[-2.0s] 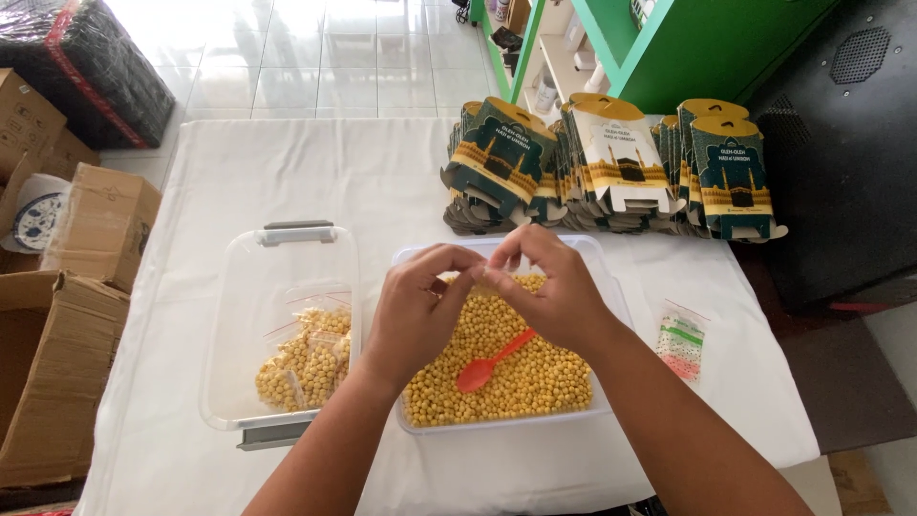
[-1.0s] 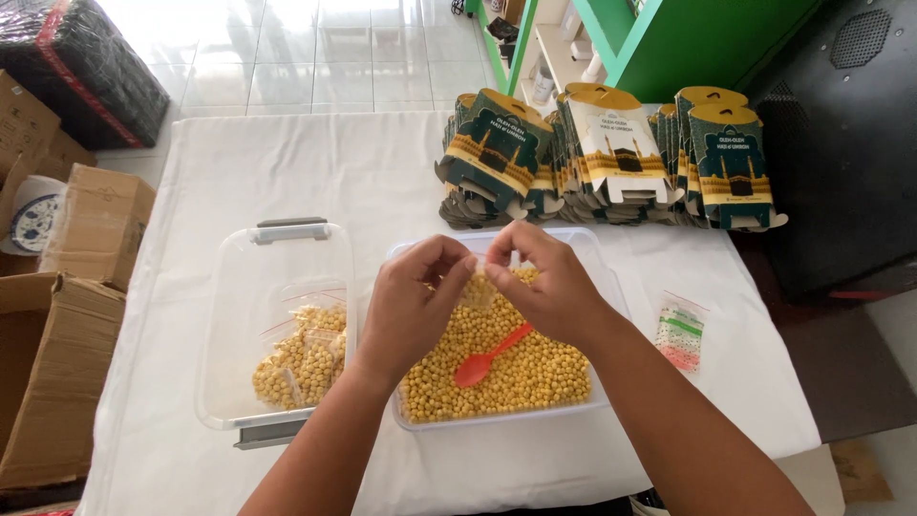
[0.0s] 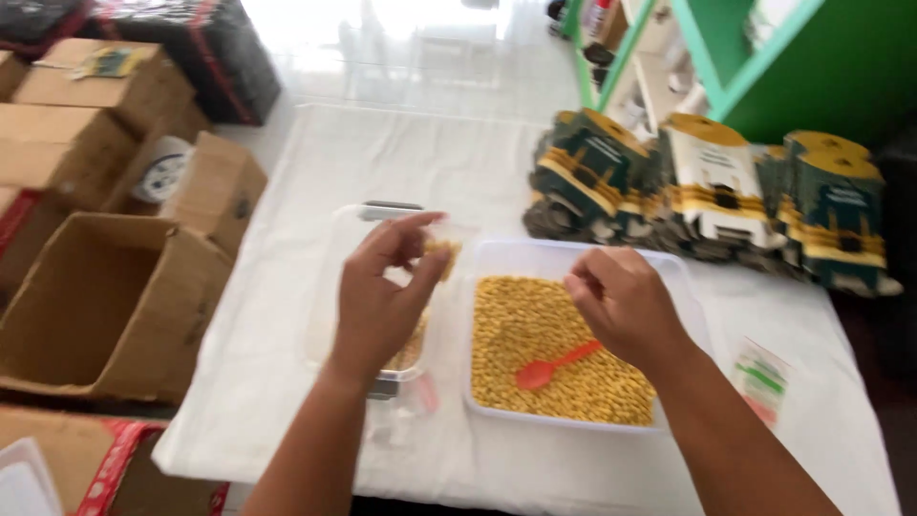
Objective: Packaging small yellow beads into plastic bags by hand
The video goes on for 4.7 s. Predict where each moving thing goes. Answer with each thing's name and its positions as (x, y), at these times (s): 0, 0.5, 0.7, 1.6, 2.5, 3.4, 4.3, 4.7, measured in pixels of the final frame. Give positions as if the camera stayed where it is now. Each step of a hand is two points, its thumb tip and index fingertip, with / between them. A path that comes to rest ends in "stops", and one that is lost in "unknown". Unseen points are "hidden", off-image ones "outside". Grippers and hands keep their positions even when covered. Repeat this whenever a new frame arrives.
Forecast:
small clear zip bag: (444, 252) (384, 272) stops
small clear zip bag: hidden hidden hidden (393, 419) (517, 335) (574, 283) stops
left hand: (446, 249)/(440, 216) (361, 283)/(352, 256) (384, 332)/(377, 339) (388, 426)/(382, 433) (498, 323)/(500, 329) (578, 277)/(574, 275) stops
right hand: (566, 274)/(578, 278) (566, 291)/(581, 303) (570, 290)/(586, 302) (565, 294)/(583, 309) (586, 324)/(571, 302) (573, 270)/(583, 285) (577, 269)/(575, 282) (566, 281)/(578, 290)

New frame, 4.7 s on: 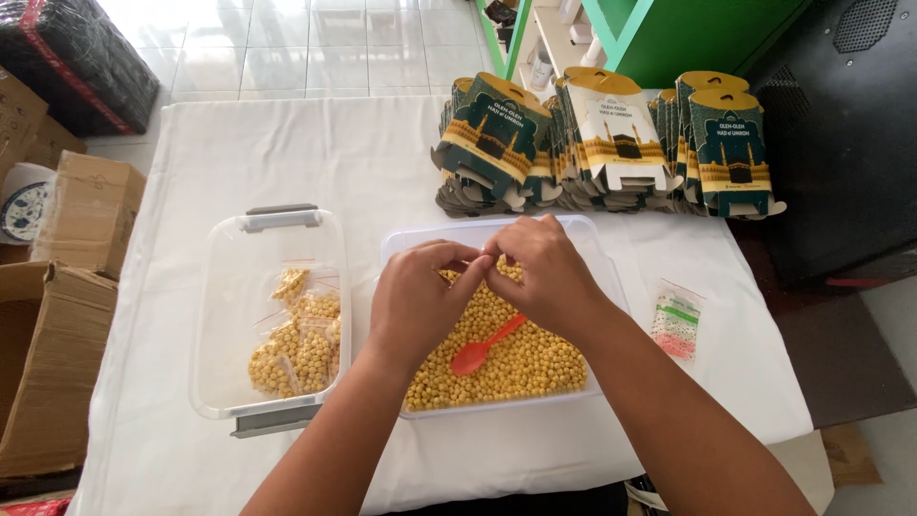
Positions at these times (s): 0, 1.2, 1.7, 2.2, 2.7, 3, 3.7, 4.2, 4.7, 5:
red plastic spoon: (484, 347) (484, 347) (484, 347) (484, 347) (484, 347) (484, 347) (474, 307) (462, 343) (515, 331) (566, 272)
small clear zip bag: (483, 262) (492, 252) (496, 250) (493, 260) (486, 271) (478, 266) (466, 261) (463, 265) (467, 268) (474, 277)
left hand: (485, 261)/(481, 258) (488, 279)/(494, 232) (494, 282)/(496, 241) (507, 285)/(503, 242) (506, 278)/(502, 246) (499, 274)/(495, 239) (496, 276)/(484, 227) (491, 273)/(487, 231) (494, 282)/(485, 239) (500, 290)/(493, 248)
right hand: (475, 263)/(489, 270) (493, 261)/(503, 245) (490, 255)/(494, 227) (497, 263)/(491, 230) (498, 264)/(495, 235) (518, 236)/(503, 226) (501, 300)/(506, 302) (479, 329)/(481, 335) (532, 325)/(519, 330) (590, 261)/(581, 271)

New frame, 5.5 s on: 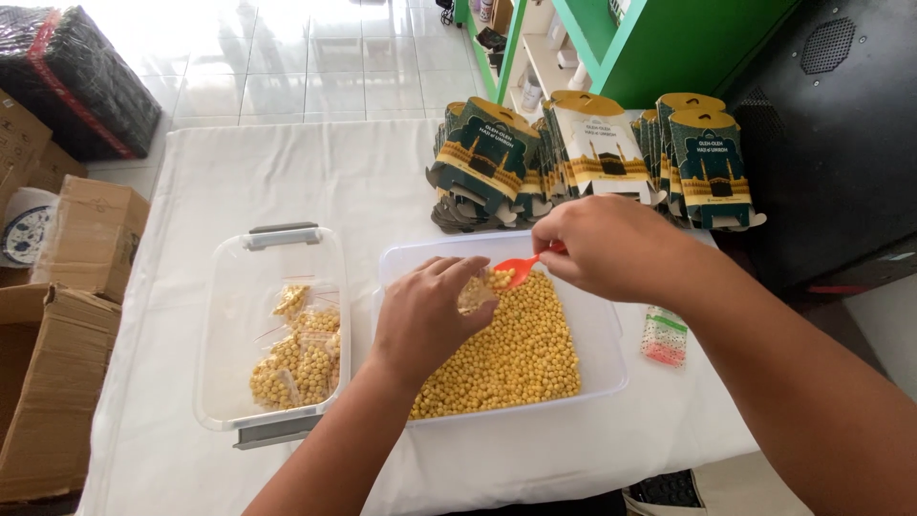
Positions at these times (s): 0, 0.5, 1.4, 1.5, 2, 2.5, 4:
red plastic spoon: (527, 265) (506, 281) (536, 252) (519, 284) (500, 360) (551, 275) (506, 374)
small clear zip bag: (476, 291) (475, 298) (457, 275) (457, 273) (460, 271) (471, 291) (469, 272)
left hand: (497, 305)/(486, 262) (497, 307)/(489, 265) (474, 279)/(469, 244) (474, 278)/(468, 243) (479, 277)/(469, 237) (485, 300)/(480, 271) (485, 282)/(477, 248)
right hand: (543, 253)/(546, 261) (527, 273)/(553, 292) (558, 242)/(565, 265) (549, 266)/(546, 288) (518, 353)/(512, 357) (566, 266)/(561, 277) (519, 357)/(516, 362)

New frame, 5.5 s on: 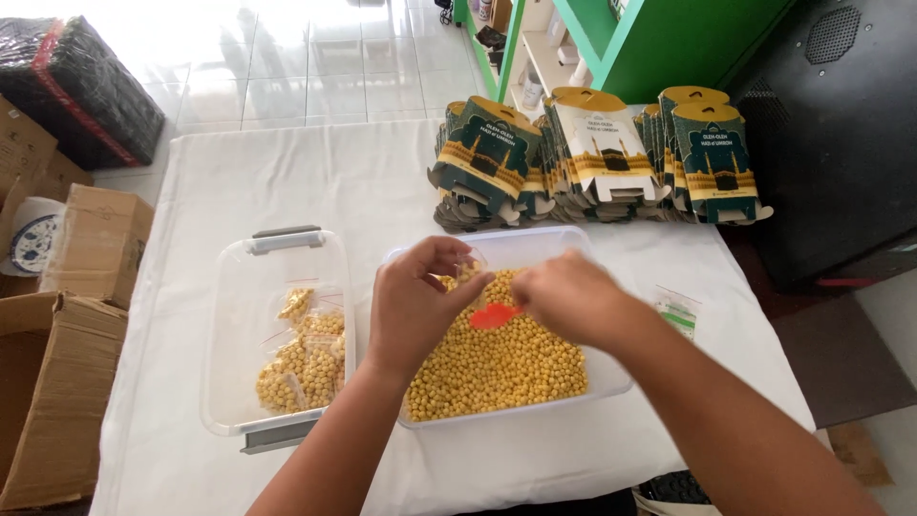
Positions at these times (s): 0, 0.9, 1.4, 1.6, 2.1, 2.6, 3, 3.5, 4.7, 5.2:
red plastic spoon: (506, 312) (491, 353) stops
small clear zip bag: (470, 271) (485, 279) (484, 279) (484, 279) (482, 288) (481, 277) (478, 278) (347, 257) hidden hidden
left hand: (486, 279)/(469, 253) (478, 266)/(481, 259) (483, 266)/(481, 264) (476, 262)/(477, 261) (486, 274)/(480, 275) (478, 260)/(473, 268) (469, 254)/(465, 265) (326, 226)/(335, 221) (335, 470)/(319, 445) (307, 484)/(303, 486)
right hand: (533, 305)/(526, 312) (490, 283)/(488, 286) (490, 267)/(493, 267) (493, 267)/(496, 267) (483, 281)/(487, 284) (493, 263)/(496, 267) (495, 254)/(493, 262) (475, 281)/(499, 289) (469, 359)/(495, 366) (470, 358)/(495, 366)

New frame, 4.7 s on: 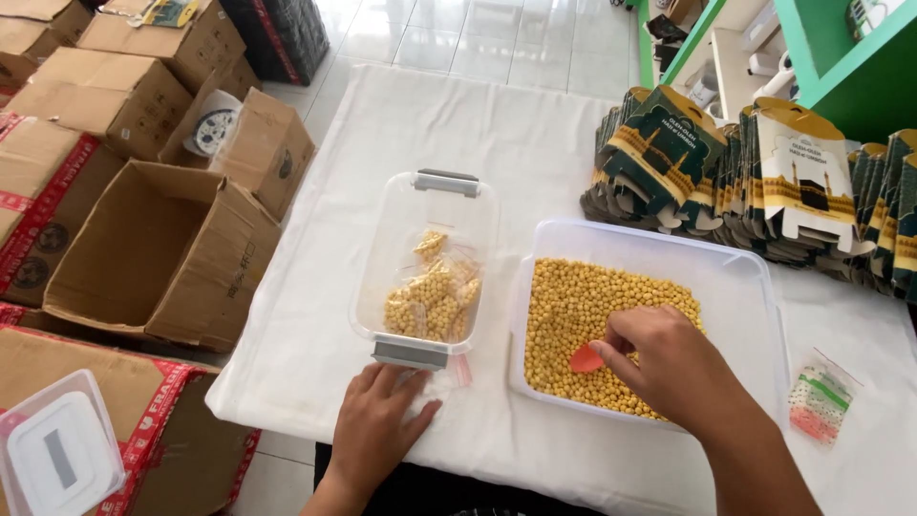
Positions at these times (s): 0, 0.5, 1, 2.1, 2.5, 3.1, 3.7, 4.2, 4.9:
small clear zip bag: (427, 390) (422, 394) (437, 392) (656, 291) (653, 295) (668, 301) (660, 290) (657, 279) (658, 295)
left hand: (435, 401)/(427, 373) (408, 403)/(406, 403) (430, 409)/(438, 403) (655, 261)/(631, 233) (659, 319)/(650, 307) (670, 310)/(645, 331) (664, 308)/(634, 329) (652, 306)/(632, 318) (650, 303)/(626, 315)
right hand: (596, 348)/(621, 363) (595, 347)/(620, 364) (596, 328)/(618, 351) (656, 302)/(667, 281) (665, 301)/(664, 297) (666, 300)/(673, 276) (670, 298)/(664, 311) (664, 300)/(664, 319) (662, 310)/(663, 322)

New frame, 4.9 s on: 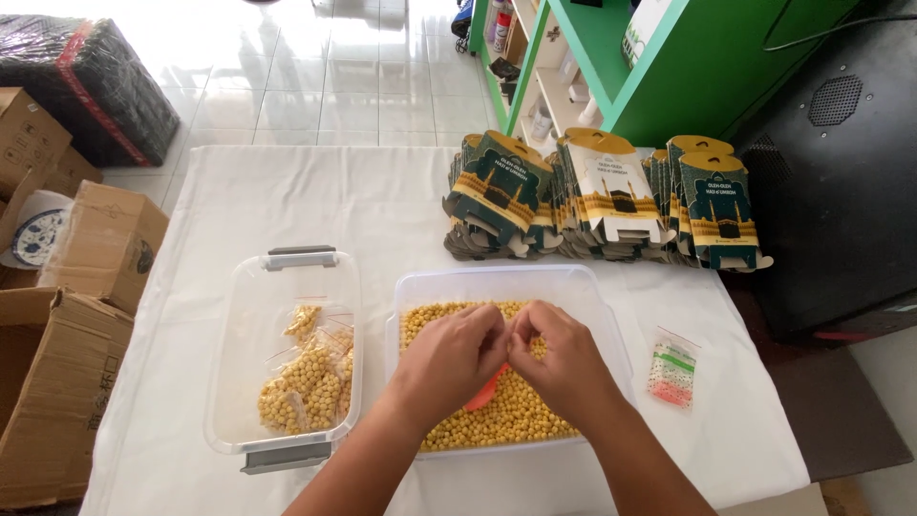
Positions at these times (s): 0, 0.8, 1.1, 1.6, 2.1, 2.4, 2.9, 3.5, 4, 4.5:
red plastic spoon: (490, 386) (490, 386) (490, 386) (490, 386) (490, 386) (490, 386) (490, 386) (496, 408) (488, 348) (516, 386)
small clear zip bag: (507, 327) (507, 328) (506, 330) (501, 319) (493, 319) (490, 330) (485, 324) (476, 304) stops
left hand: (502, 336)/(485, 352) (502, 337)/(484, 353) (496, 331)/(487, 350) (496, 330)/(487, 348) (514, 339)/(508, 285) (506, 338)/(508, 301) (506, 332)/(499, 295) (490, 313)/(487, 285) stops
right hand: (513, 340)/(518, 350) (512, 329)/(515, 348) (511, 325)/(516, 335) (511, 333)/(497, 325) (520, 322)/(498, 321) (513, 326)/(495, 322) (510, 330)/(494, 316) (508, 391)/(504, 385) (508, 348)/(506, 343) (532, 372)/(520, 382)

